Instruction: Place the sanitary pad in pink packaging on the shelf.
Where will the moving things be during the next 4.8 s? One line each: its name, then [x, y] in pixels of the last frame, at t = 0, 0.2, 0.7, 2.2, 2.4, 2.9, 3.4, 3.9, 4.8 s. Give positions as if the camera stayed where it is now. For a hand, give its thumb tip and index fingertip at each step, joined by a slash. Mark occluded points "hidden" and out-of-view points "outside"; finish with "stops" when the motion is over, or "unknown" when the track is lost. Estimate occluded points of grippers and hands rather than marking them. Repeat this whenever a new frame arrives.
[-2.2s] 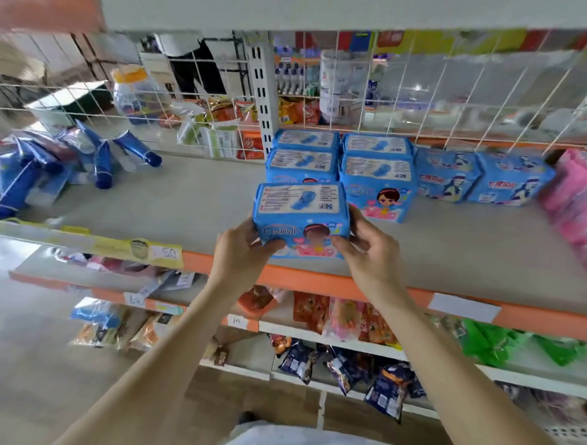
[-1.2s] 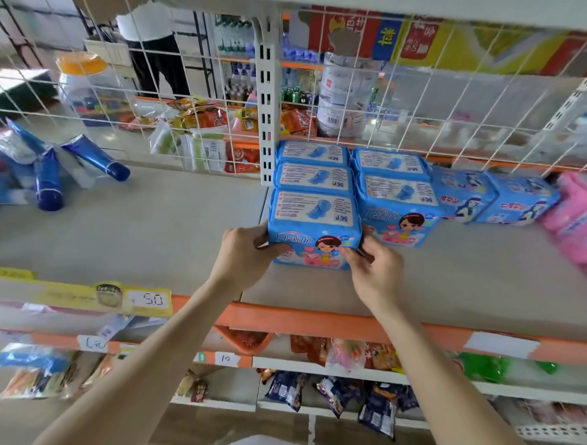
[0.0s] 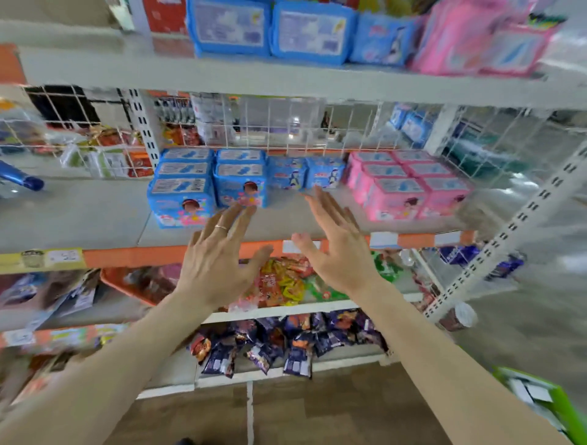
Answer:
pink sanitary pad pack: [452, 39] [452, 39] [452, 39] [520, 24] [533, 17] [535, 31] [487, 168] [432, 241] [494, 226]
left hand: [269, 245]/[251, 204] [312, 245]/[293, 200] [369, 209]/[352, 159] [506, 17]/[486, 31] [506, 10]/[482, 26] [496, 32]/[476, 36] [419, 207]/[420, 167] [397, 231]/[385, 239] [467, 246]/[443, 229]
right hand: [296, 232]/[306, 191] [346, 234]/[360, 188] [436, 194]/[465, 142] [524, 20]/[511, 32] [544, 12]/[529, 26] [548, 31]/[526, 41] [485, 213]/[508, 178] [446, 218]/[440, 246] [487, 247]/[489, 225]

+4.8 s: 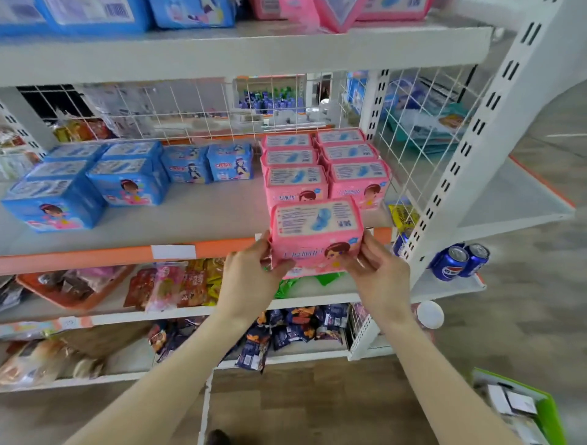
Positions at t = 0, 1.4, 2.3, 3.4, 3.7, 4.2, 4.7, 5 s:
pink sanitary pad pack: [316, 237] [366, 197] stops
pink sanitary pad pack: [323, 13] [323, 13] [323, 13] [323, 13] [323, 13] outside outside [194, 167]
left hand: [299, 260]/[285, 236] [347, 211]/[339, 208] [349, 217]/[336, 206] [100, 194]/[99, 143] [61, 123]/[58, 69] [172, 40]/outside [145, 37]/[174, 38] [76, 190]/[116, 167]
right hand: [338, 259]/[347, 229] [382, 214]/[382, 205] [381, 215]/[390, 204] [139, 163]/[190, 112] [141, 63]/outside outside outside [159, 191]/[226, 173]

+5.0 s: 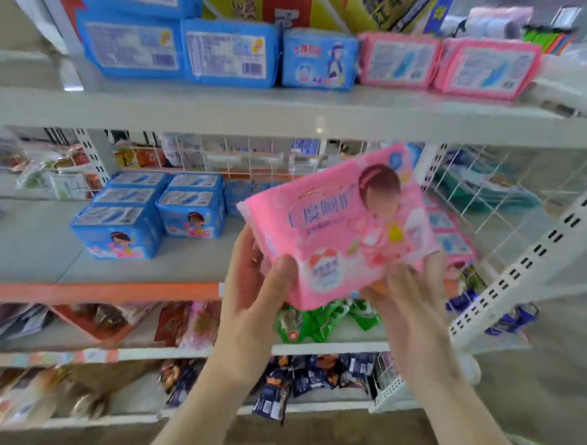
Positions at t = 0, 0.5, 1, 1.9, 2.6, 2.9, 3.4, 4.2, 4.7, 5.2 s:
pink sanitary pad pack: [339, 225] [265, 372] [348, 364] [367, 301] [345, 285] [362, 273] [377, 259] [372, 253] stops
left hand: [302, 258]/[291, 225] [222, 327]/[229, 355] [396, 403]/[316, 329] [348, 297]/[340, 315] [323, 313]/[321, 285] [350, 286]/[338, 254] [368, 283]/[345, 247] [359, 280]/[337, 249] [382, 266]/[341, 247] [386, 267]/[344, 248]
right hand: [377, 263]/[389, 238] [291, 338]/[303, 367] [360, 354]/[343, 357] [398, 296]/[391, 307] [367, 309]/[379, 284] [371, 297]/[380, 285] [388, 281]/[400, 262] [387, 282]/[400, 263] [417, 260]/[472, 253] [423, 262]/[478, 252]

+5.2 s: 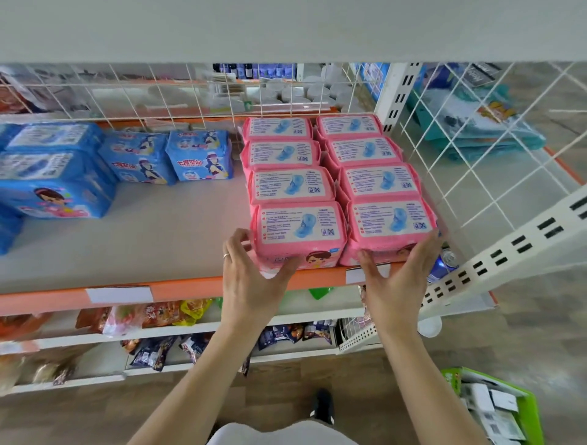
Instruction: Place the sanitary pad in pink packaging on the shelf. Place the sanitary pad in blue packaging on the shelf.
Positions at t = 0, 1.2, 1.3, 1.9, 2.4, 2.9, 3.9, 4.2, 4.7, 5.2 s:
left hand: [303, 260]/[251, 232] outside outside outside outside unknown
right hand: [359, 248]/[437, 230] outside unknown

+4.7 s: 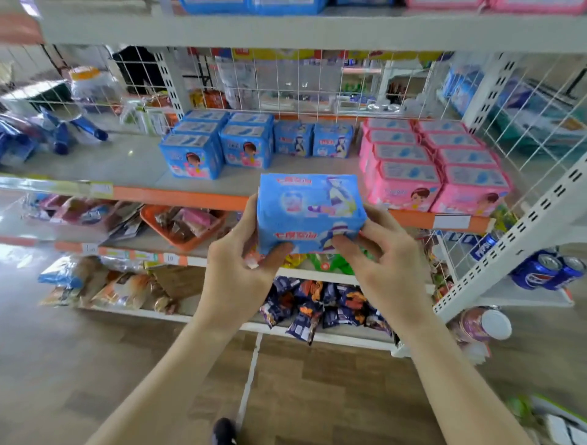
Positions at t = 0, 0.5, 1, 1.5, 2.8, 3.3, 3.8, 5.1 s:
small blue sanitary pad pack: [310, 213] [237, 199] [246, 186] [315, 156] [333, 146] stops
left hand: [289, 248]/[266, 196] [219, 221]/[205, 176] [230, 202]/[226, 166] [303, 169]/[300, 154] [322, 153]/[316, 137] [321, 159]/[304, 150] [308, 175]/[300, 162] outside
right hand: [333, 234]/[333, 212] [257, 215]/[256, 206] [259, 202]/[261, 193] [326, 167]/[328, 158] [344, 158]/[345, 154] [328, 167]/[355, 144] [329, 171]/[341, 141] outside

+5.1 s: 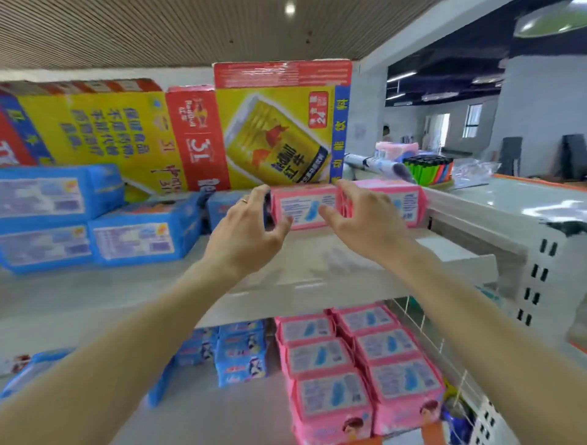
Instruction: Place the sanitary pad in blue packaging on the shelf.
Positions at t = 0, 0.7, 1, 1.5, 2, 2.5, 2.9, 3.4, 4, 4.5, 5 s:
pink sanitary pad pack: [305, 206] [306, 195] [283, 138] [201, 380] outside outside outside outside outside outside outside
left hand: [289, 217]/[270, 191] [281, 170]/[275, 184] [239, 133]/[237, 149] outside/[71, 392] outside outside outside outside outside outside outside
right hand: [321, 208]/[334, 187] [327, 172]/[328, 163] [338, 125]/[346, 111] outside/[232, 395] outside outside outside outside/[292, 441] outside outside outside

